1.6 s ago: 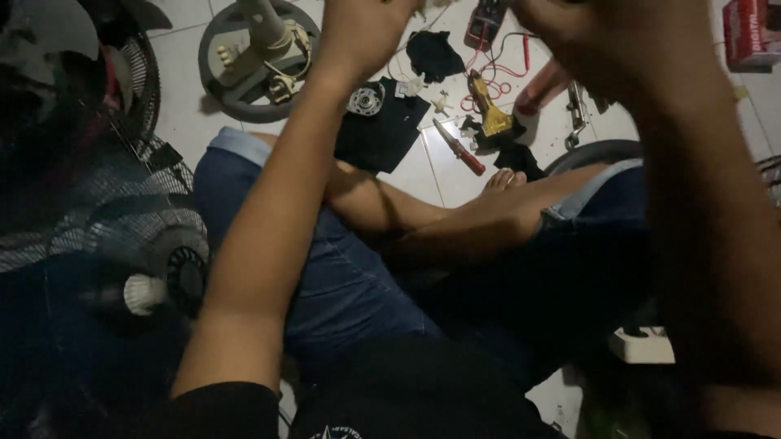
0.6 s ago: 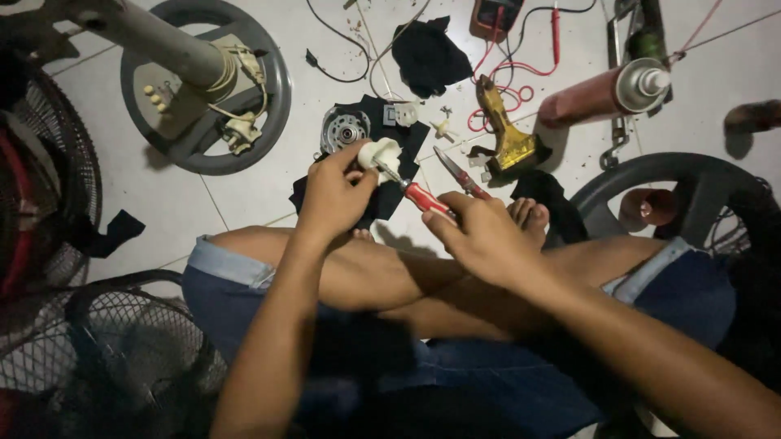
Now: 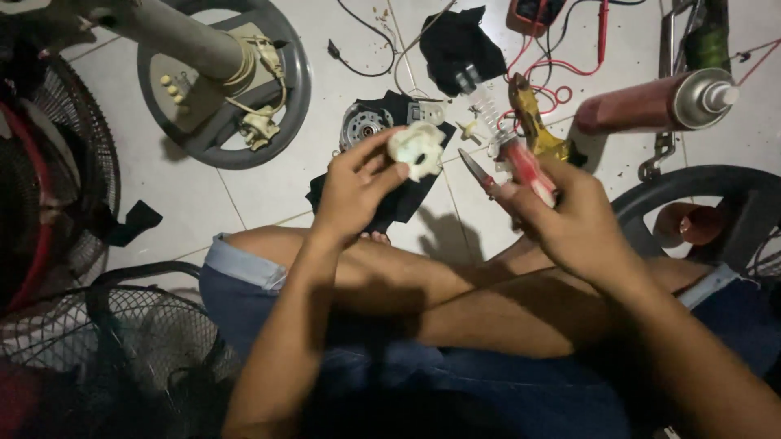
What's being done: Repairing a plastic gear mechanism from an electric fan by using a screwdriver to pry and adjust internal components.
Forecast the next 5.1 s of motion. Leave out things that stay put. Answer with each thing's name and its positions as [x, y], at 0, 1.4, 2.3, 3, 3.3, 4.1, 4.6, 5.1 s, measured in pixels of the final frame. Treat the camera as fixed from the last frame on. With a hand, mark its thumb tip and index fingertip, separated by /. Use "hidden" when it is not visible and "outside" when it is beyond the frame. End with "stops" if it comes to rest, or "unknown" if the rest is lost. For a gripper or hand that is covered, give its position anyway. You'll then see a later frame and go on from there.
red and white striped screwdriver: [510, 149] [552, 162] [402, 168] [520, 125] [525, 117] [482, 140] [496, 133] [569, 79]
white plastic gearbox housing: [417, 149] [487, 191] [399, 201] [419, 213] stops
small pale blue plastic shaft: hidden [425, 177] [380, 153] [454, 179] [455, 178] [452, 190] [454, 183] [501, 135]
left hand: [410, 174]/[402, 130] [431, 185]/[431, 170] [383, 159]/[376, 138] [447, 183]/[446, 174] [444, 181]/[446, 173] [435, 183]/[442, 192] [435, 182]/[440, 174] [404, 158]/[412, 155]
right hand: [496, 197]/[505, 192] [465, 216]/[504, 156] [382, 220]/[415, 185] [464, 176]/[490, 168] [465, 175]/[495, 158] [458, 197]/[478, 168] [467, 192]/[484, 167] [514, 144]/[539, 110]

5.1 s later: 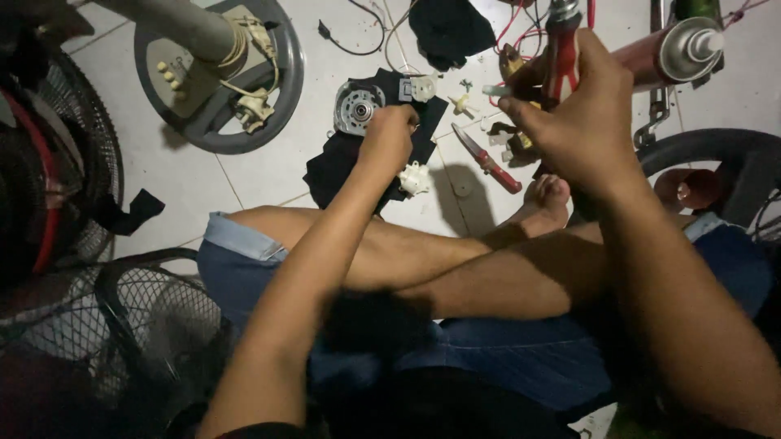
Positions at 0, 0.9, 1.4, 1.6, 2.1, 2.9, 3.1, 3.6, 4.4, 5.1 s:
red and white striped screwdriver: [563, 27] [662, 22] [669, 22] [670, 20] outside [557, 59] [564, 56] [538, 99] [528, 144] [435, 100]
small pale blue plastic shaft: [495, 90] [564, 40] [571, 42] [568, 40] [508, 111] [461, 168] [458, 170] [455, 214] [427, 223] [410, 151]
left hand: [406, 130]/[414, 126] [458, 81]/[454, 84] [457, 89]/[453, 90] [467, 80]/[467, 78] [490, 153]/[495, 141] [452, 212]/[463, 218] [448, 223]/[463, 228] [460, 273]/[454, 275] [374, 312]/[346, 298] [372, 165]/[367, 162]
right hand: [509, 101]/[533, 61] [588, 46]/[631, 14] [593, 52]/[637, 14] [597, 49]/[640, 12] [538, 123]/[572, 82] [481, 180]/[507, 133] [481, 180]/[514, 134] [465, 221]/[495, 170] [450, 240]/[488, 201] [410, 156]/[434, 118]

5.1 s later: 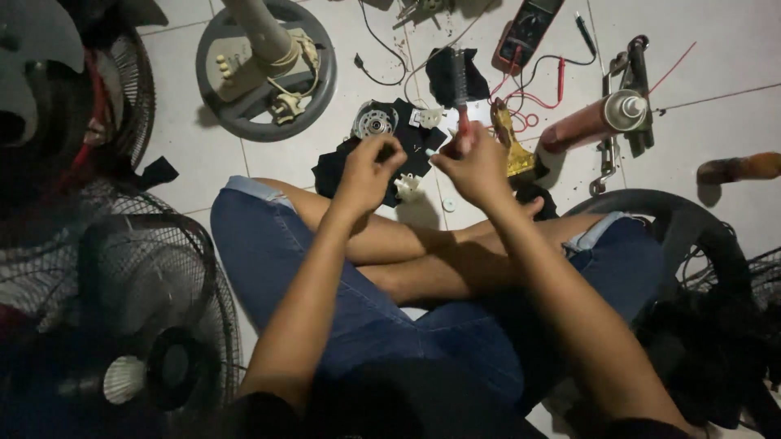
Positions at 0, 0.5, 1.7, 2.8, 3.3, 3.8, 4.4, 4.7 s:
red and white striped screwdriver: [464, 119] [420, 147] [569, 128] [498, 163] [523, 174] [526, 123] [502, 129] [494, 139]
white plastic gearbox housing: [406, 187] [411, 189] [461, 197] [468, 210] [466, 210] [490, 156] [479, 158] [472, 166]
small pale blue plastic shaft: [433, 159] hidden [412, 163] [412, 163] [412, 163] [412, 163] [422, 166] [425, 166]
round pale plastic gear: [449, 205] hidden [492, 188] hidden [455, 210] [479, 151] hidden hidden
left hand: [403, 160]/[400, 157] [413, 217]/[414, 213] [448, 224]/[449, 216] [453, 221]/[453, 216] [448, 216]/[445, 209] [393, 148]/[399, 140] [425, 184]/[431, 174] [425, 164]/[424, 163]
right hand: [435, 160]/[459, 135] [430, 176]/[436, 156] [502, 202]/[533, 171] [474, 210]/[491, 190] [467, 218]/[489, 189] [475, 175]/[500, 131] [465, 175]/[491, 140] [464, 182]/[482, 145]

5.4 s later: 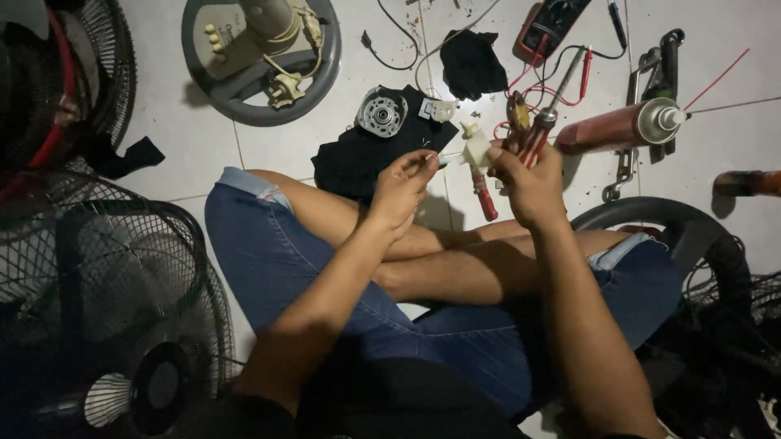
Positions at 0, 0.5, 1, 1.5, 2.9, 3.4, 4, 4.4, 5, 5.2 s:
red and white striped screwdriver: [544, 122] [544, 122] [532, 125] [533, 128] [483, 160] [483, 159] [486, 156] stops
white plastic gearbox housing: [476, 148] [475, 148] [467, 151] [464, 148] [469, 167] [469, 174] [470, 169] [474, 169] stops
left hand: [438, 158]/[435, 152] [450, 169]/[439, 160] [455, 169]/[442, 157] [454, 175]/[440, 143] [470, 174]/[458, 158] [476, 165]/[476, 161] [455, 161]/[472, 152] [467, 165]/[475, 154] [459, 144]/[476, 143] [458, 153]/[469, 142]
right hand: [494, 153]/[504, 149] [491, 149]/[509, 152] [480, 152]/[497, 155] [480, 151]/[493, 152] [452, 181]/[481, 161] [458, 181]/[486, 162] [468, 184]/[493, 159] [468, 179]/[496, 157] stops

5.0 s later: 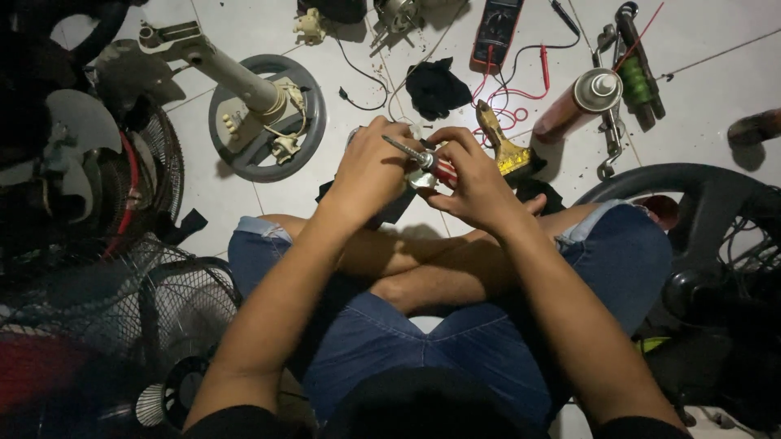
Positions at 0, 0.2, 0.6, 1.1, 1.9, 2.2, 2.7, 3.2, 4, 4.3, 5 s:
red and white striped screwdriver: [431, 162] [429, 163] [430, 164] [436, 161] [441, 161] [443, 148] [430, 179] [422, 174] [434, 157] [439, 166] [418, 184]
white plastic gearbox housing: [423, 178] [425, 178] [427, 181] [431, 180] [426, 172] [420, 167] [419, 172] [412, 170] stops
round pale plastic gear: hidden hidden hidden hidden [423, 174] [417, 171] hidden hidden [403, 169] [403, 164] hidden
left hand: [405, 164]/[420, 160] [409, 172]/[415, 160] [426, 176]/[422, 157] [415, 177]/[418, 169] [397, 161]/[401, 145] [406, 187]/[418, 174] [412, 187]/[418, 174] [405, 183]/[403, 167] [405, 176]/[404, 163] [394, 173]/[397, 160] [402, 175]/[399, 156]
right hand: [422, 189]/[434, 162] [421, 189]/[434, 164] [422, 190]/[435, 167] [422, 190]/[438, 162] [421, 187]/[441, 165] [412, 187]/[427, 149] [411, 188]/[421, 180] [406, 182]/[417, 178] [419, 183]/[422, 162] [454, 199]/[456, 168] [428, 198]/[432, 181]

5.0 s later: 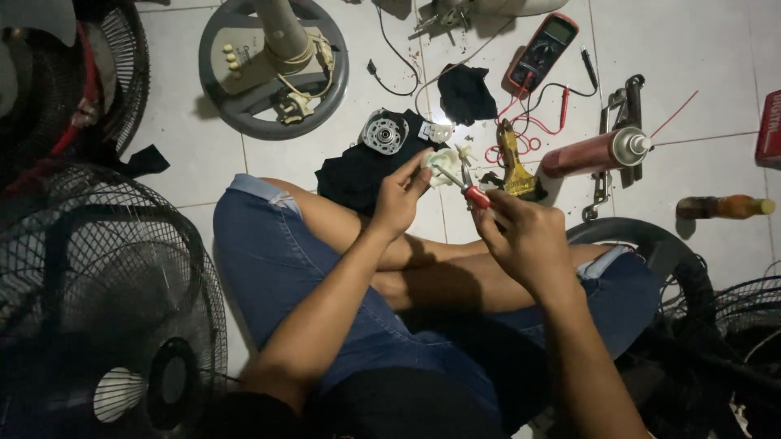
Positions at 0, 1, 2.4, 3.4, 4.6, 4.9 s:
right hand: [481, 213]/[485, 195] [492, 207]/[497, 193] [486, 215]/[497, 205] [491, 206]/[512, 198] [482, 222]/[502, 196] [484, 206]/[509, 205]

